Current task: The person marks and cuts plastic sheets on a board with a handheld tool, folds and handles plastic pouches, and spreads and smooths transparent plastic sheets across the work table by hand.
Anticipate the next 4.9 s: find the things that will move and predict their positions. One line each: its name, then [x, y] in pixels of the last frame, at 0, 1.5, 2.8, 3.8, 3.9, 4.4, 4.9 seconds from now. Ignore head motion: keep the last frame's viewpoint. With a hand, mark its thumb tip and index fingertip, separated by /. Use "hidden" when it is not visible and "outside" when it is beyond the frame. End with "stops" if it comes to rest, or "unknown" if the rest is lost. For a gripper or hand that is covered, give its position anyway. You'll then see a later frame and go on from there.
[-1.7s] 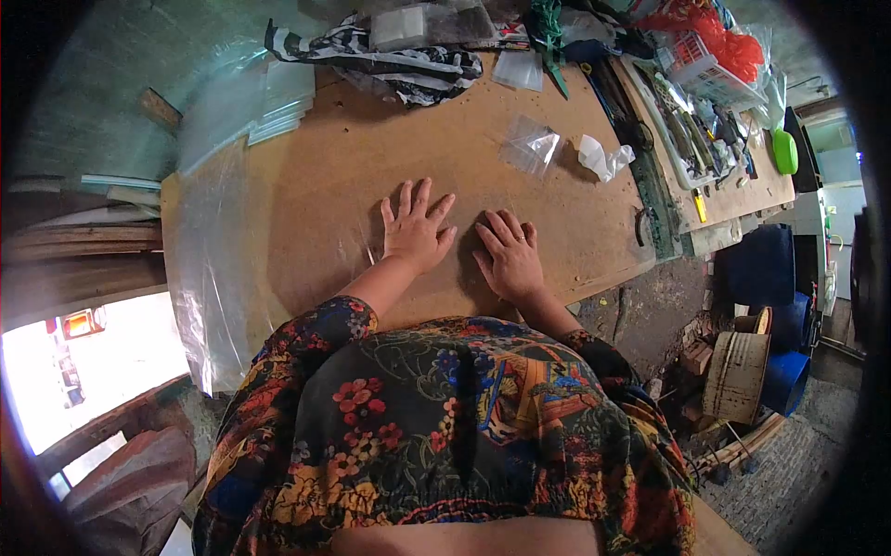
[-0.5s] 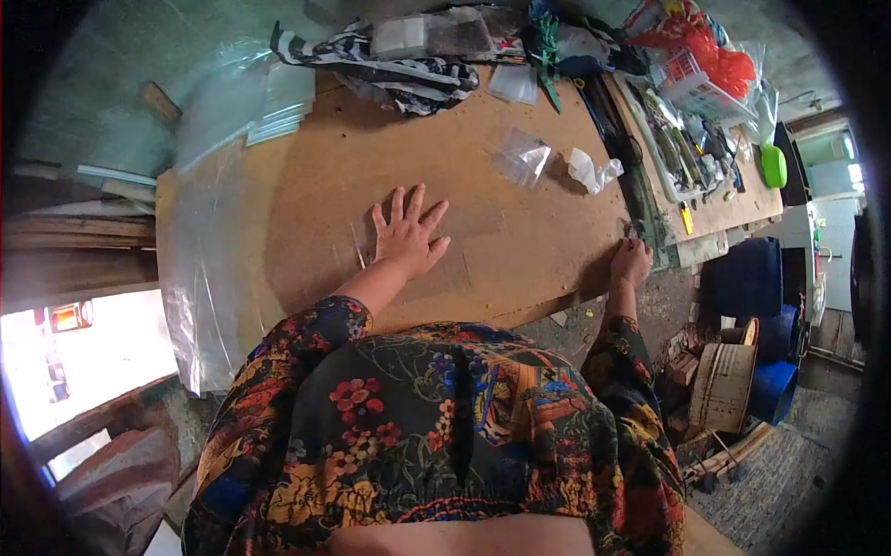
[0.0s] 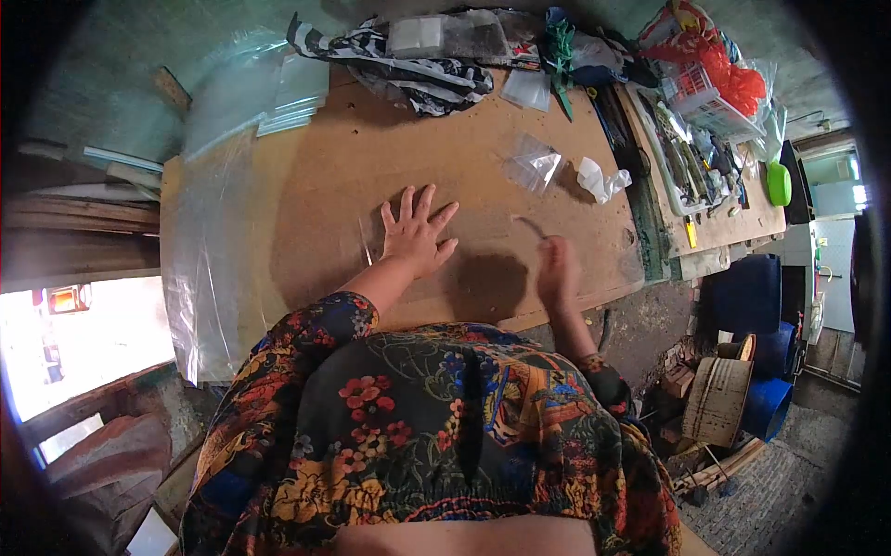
small dark curved cutting tool: [533, 228] [597, 257] [574, 272] [584, 267] [583, 266] [528, 230] [368, 247]
single clear plastic sheet: [418, 243] [392, 246] [343, 284] [330, 272] stops
left hand: [450, 241]/[450, 204] [444, 237]/[441, 193] [265, 292]/[262, 270] [261, 280]/[256, 251] [257, 280]/[247, 249] [356, 319]/[348, 274] [361, 311]/[353, 267]
right hand: [546, 244]/[546, 242] [587, 268]/[591, 261] [580, 263]/[588, 253] [585, 262]/[594, 254] [587, 265]/[594, 255] [545, 248]/[545, 231] [401, 267]/[402, 241]

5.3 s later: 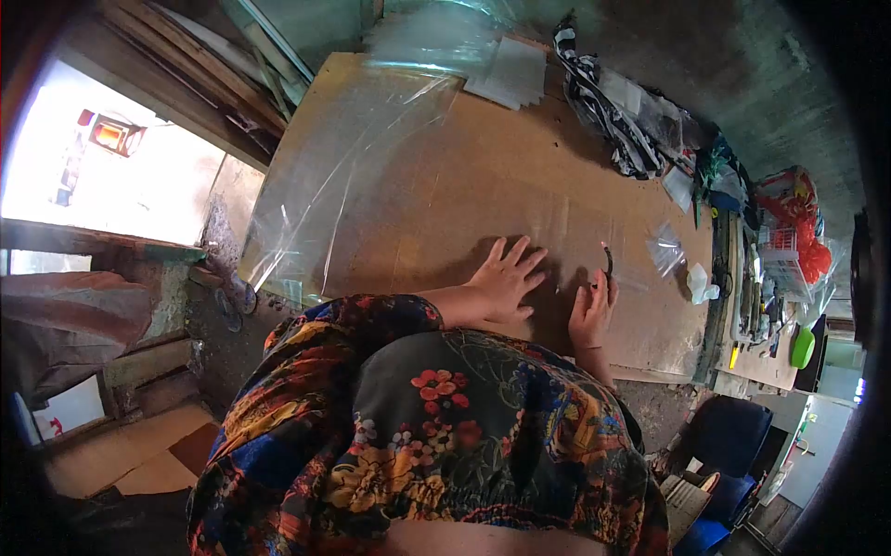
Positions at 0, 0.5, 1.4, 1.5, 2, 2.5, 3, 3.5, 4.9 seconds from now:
small dark curved cutting tool: [608, 263] [614, 268] [611, 271] [608, 270] [608, 272] [517, 234] [459, 224] [455, 221] [699, 355]
single clear plastic sheet: [493, 250] [499, 255] [497, 253] [497, 253] [497, 254] [499, 255] [494, 251] [493, 251] [556, 277]
left hand: [531, 307]/[542, 271] [407, 222]/[416, 201] [430, 230]/[439, 207] [429, 229]/[440, 206] unknown
right hand: [582, 289]/[599, 269] [587, 292]/[602, 275] [597, 296]/[599, 280] [596, 295]/[597, 280] [596, 295]/[597, 282] [527, 256]/[531, 239] [476, 238]/[471, 225] [475, 236]/[468, 223] [687, 360]/[693, 356]

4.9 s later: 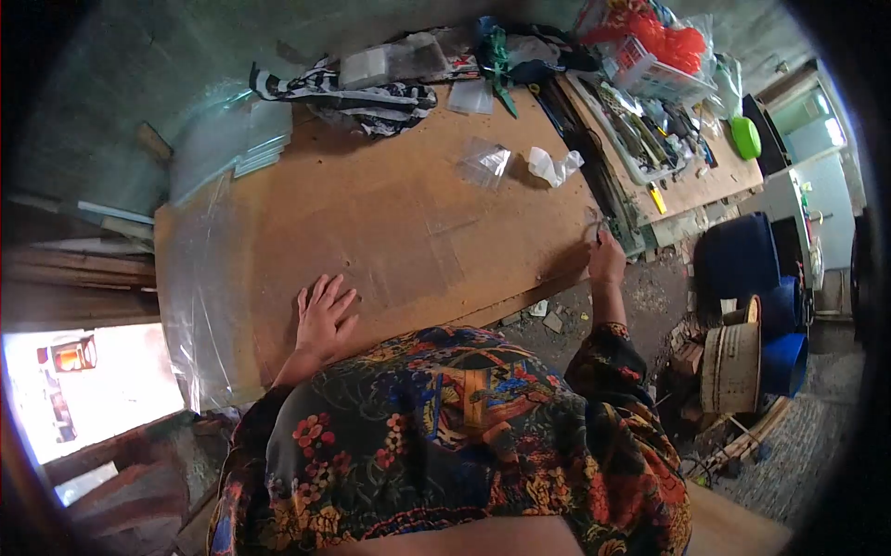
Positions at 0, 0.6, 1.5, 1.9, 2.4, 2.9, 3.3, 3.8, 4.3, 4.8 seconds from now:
single clear plastic sheet: [376, 271] [335, 282] [165, 312] [173, 324] [196, 305] hidden hidden hidden hidden hidden
stack of large clear plastic sheets: [206, 285] [206, 285] [206, 285] [206, 285] [206, 285] [206, 285] [206, 285] [216, 295] [225, 292] [229, 292]
left hand: [354, 320]/[351, 293] [334, 279]/[327, 275] [112, 349]/[112, 341] [168, 388]/[164, 377] [236, 378]/[218, 363] [277, 350]/[258, 323] [267, 344]/[245, 321] [169, 329]/[152, 326] [179, 298]/[169, 300] [183, 300]/[168, 306]
right hand: [594, 242]/[600, 234] [551, 220]/[567, 195] [178, 223]/[179, 223] [203, 236]/[202, 234] [279, 234]/[259, 207] [487, 179]/[500, 160] [495, 169]/[504, 155] [336, 295]/[323, 262] [242, 312]/[234, 286] [240, 313]/[233, 283]

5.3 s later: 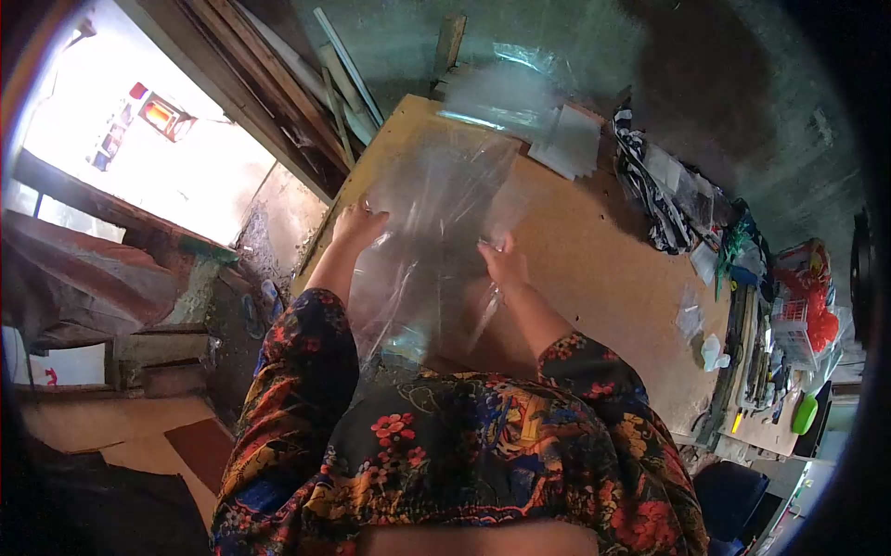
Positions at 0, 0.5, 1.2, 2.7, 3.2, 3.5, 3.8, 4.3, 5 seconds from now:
stack of large clear plastic sheets: [429, 243] [419, 254] [422, 267] [437, 270] [439, 262] [430, 254] [419, 262] [417, 259] [417, 245]
left hand: [386, 215]/[363, 197] [381, 249]/[358, 228] [349, 275]/[360, 273] [397, 318]/[401, 315] [387, 328]/[386, 330] [362, 326]/[363, 330] [329, 336]/[360, 328] [369, 326]/[328, 314] [358, 312]/[351, 315]
right hand: [477, 251]/[493, 237] [479, 255]/[487, 249] [482, 289]/[505, 263] [398, 309]/[399, 260] [389, 246]/[397, 241] [393, 195]/[408, 191] [397, 208]/[406, 187] [465, 347]/[465, 309] [456, 350]/[460, 309]

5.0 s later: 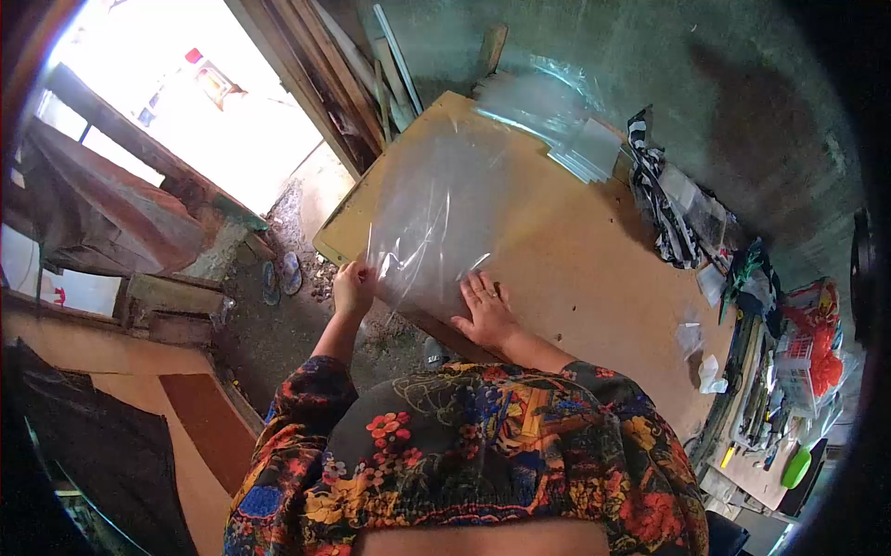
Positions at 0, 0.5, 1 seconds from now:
left hand: [372, 268]/[365, 271] [375, 289]/[373, 292] [412, 234]/[385, 199]
right hand: [455, 317]/[466, 281] [451, 317]/[459, 283] [498, 226]/[520, 202]

